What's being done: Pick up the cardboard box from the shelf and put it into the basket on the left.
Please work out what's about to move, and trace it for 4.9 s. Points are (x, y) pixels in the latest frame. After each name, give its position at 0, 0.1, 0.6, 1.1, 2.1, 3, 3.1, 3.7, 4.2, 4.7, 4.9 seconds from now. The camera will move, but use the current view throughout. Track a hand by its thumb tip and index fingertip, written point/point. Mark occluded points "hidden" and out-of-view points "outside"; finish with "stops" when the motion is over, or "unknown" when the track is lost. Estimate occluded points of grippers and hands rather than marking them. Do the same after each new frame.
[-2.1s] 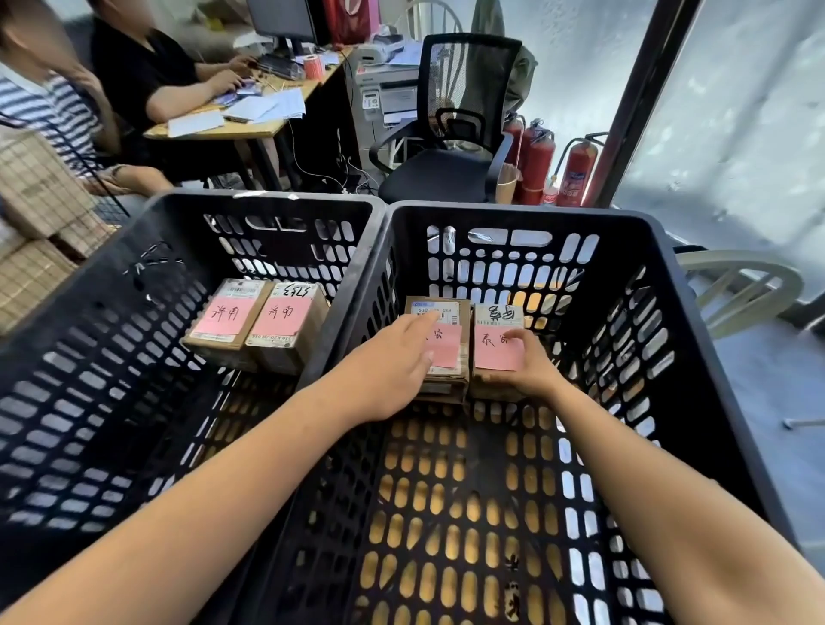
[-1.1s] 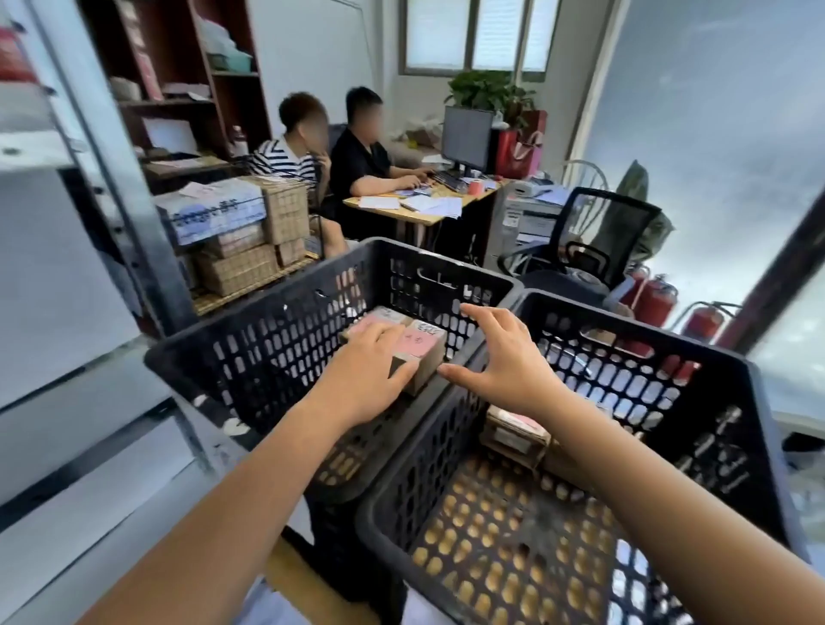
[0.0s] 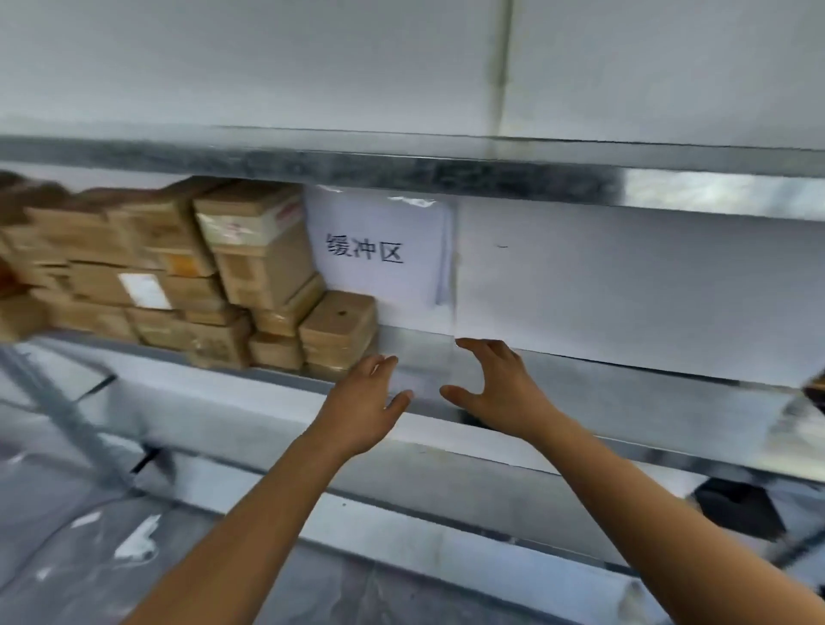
brown cardboard box with curled pink note: (339, 331) (339, 331) (339, 331) (351, 343) (443, 356) (549, 390) (564, 395) outside outside outside outside
left hand: (411, 385)/(398, 349) (378, 384)/(366, 351) (342, 322)/(335, 306) (341, 317)/(330, 309) (405, 316)/(408, 330) (500, 354)/(517, 363) (513, 355)/(527, 370) (793, 488)/(780, 430) outside outside outside
right hand: (437, 385)/(455, 335) (402, 386)/(418, 340) (360, 330)/(366, 313) (358, 327)/(358, 309) (471, 325)/(476, 318) (618, 432)/(614, 397) (648, 424)/(650, 400) outside outside unknown

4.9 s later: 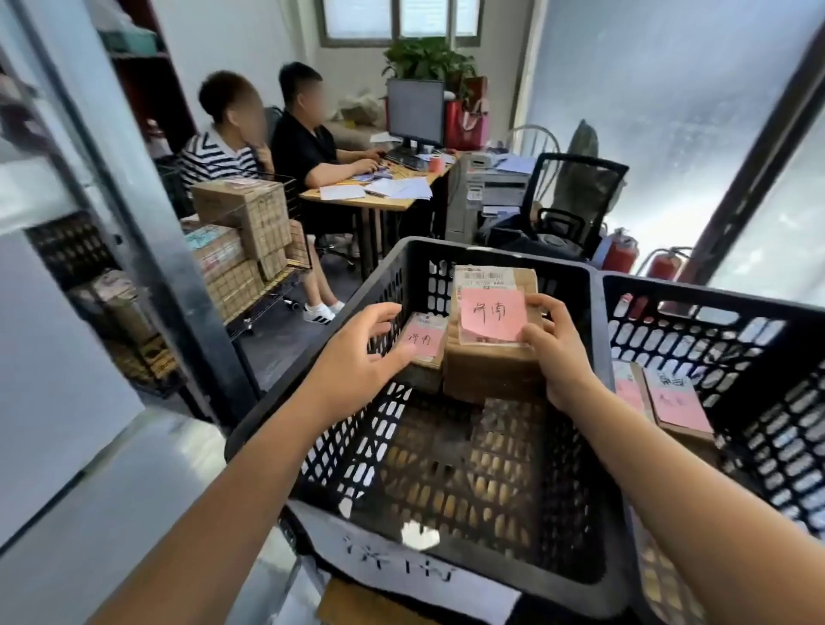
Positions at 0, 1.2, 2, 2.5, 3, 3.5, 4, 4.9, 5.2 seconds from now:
brown cardboard box with curled pink note: (494, 331) (510, 347) (524, 371) stops
left hand: (412, 339)/(403, 297) (455, 316)/(456, 290) (455, 333)/(458, 306) (445, 340)/(448, 309) (434, 344)/(435, 313) (404, 358)/(386, 324) (327, 485)/(281, 437) unknown
right hand: (516, 332)/(519, 298) (524, 335)/(529, 315) (505, 378)/(529, 370) (509, 375)/(515, 367) (497, 369)/(521, 349) (447, 362)/(468, 319) (372, 469)/(372, 380) unknown

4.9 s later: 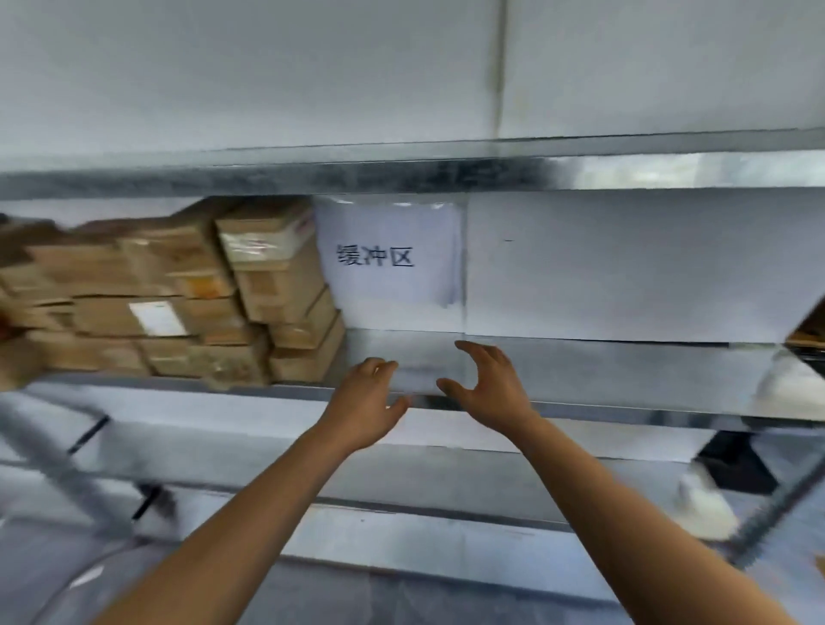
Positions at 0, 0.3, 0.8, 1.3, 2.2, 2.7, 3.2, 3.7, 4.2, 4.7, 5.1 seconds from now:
cardboard box with white-red tape and pink note: (267, 231) (267, 231) (263, 226) (271, 230) (352, 311) (431, 326) (550, 341) outside outside outside outside
left hand: (410, 390)/(396, 353) (283, 336)/(268, 307) (258, 241)/(230, 219) (260, 220)/(225, 199) (337, 341)/(311, 300) (365, 305)/(389, 318) (522, 327)/(515, 300) outside/(821, 339) outside outside outside
right hand: (436, 378)/(457, 339) (329, 339)/(348, 306) (278, 218)/(299, 202) (286, 212)/(295, 202) (372, 314)/(393, 280) (492, 300)/(467, 321) (589, 351)/(600, 328) outside outside outside outside

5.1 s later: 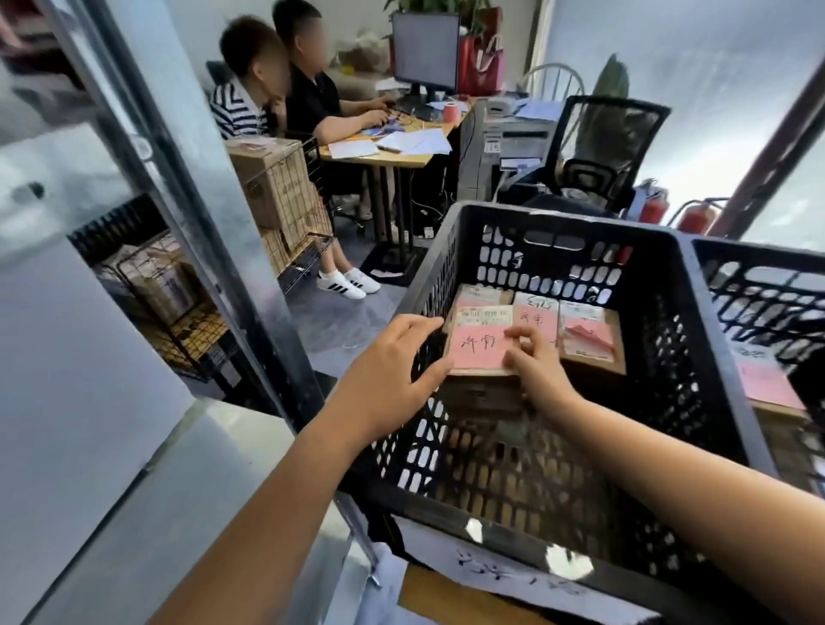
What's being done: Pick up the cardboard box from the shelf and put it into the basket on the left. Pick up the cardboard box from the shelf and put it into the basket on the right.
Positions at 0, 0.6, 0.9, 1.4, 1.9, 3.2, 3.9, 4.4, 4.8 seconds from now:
cardboard box with white-red tape and pink note: (481, 357) (457, 374) stops
left hand: (451, 352)/(446, 308) (428, 343)/(423, 302) (427, 346)/(422, 305) (413, 358)/(409, 313) (432, 411)/(413, 348) unknown
right hand: (498, 353)/(497, 336) (443, 403)/(470, 367) (445, 416)/(465, 364) (467, 397)/(477, 344) (452, 445)/(460, 336) unknown

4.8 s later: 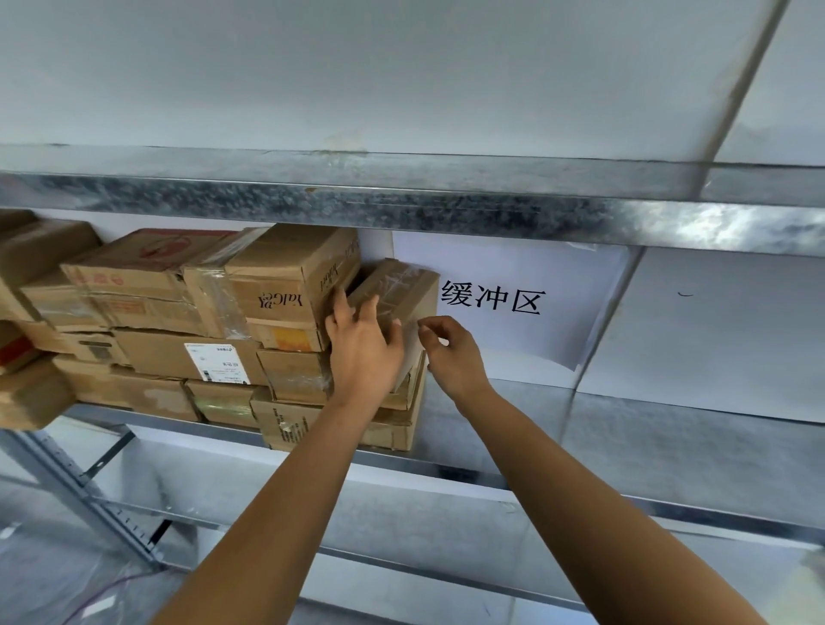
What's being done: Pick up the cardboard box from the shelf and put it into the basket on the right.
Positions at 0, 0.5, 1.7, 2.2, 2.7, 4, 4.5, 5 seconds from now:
taped brown cardboard box with pink 泰安 note: (393, 309) (403, 308) (551, 424) outside hidden hidden hidden hidden
left hand: (394, 315)/(375, 290) (409, 310)/(376, 283) (499, 360)/(504, 348) (792, 495)/(756, 440) outside unknown
right hand: (422, 326)/(415, 320) (424, 311)/(419, 305) (633, 396)/(598, 369) outside unknown

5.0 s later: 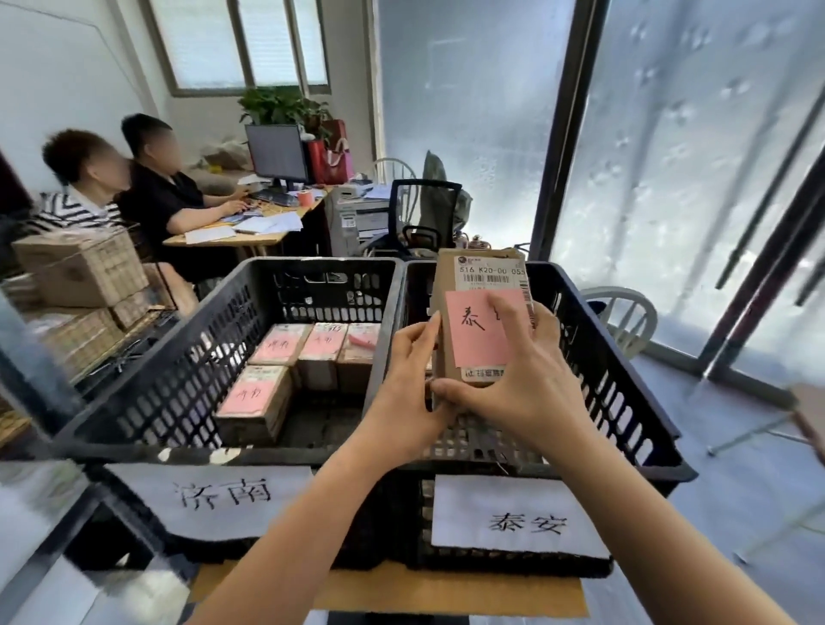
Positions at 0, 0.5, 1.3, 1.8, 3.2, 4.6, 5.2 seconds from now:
taped brown cardboard box with pink 泰安 note: (482, 317) (533, 320) (521, 336) (520, 340) (516, 337) hidden hidden
left hand: (463, 394)/(440, 308) (484, 374)/(476, 318) (467, 346)/(459, 307) (465, 349)/(455, 313) (406, 363)/(393, 321) unknown
right hand: (433, 385)/(487, 289) (506, 352)/(540, 302) (498, 355)/(518, 328) (499, 356)/(525, 331) (416, 351)/(433, 303) unknown

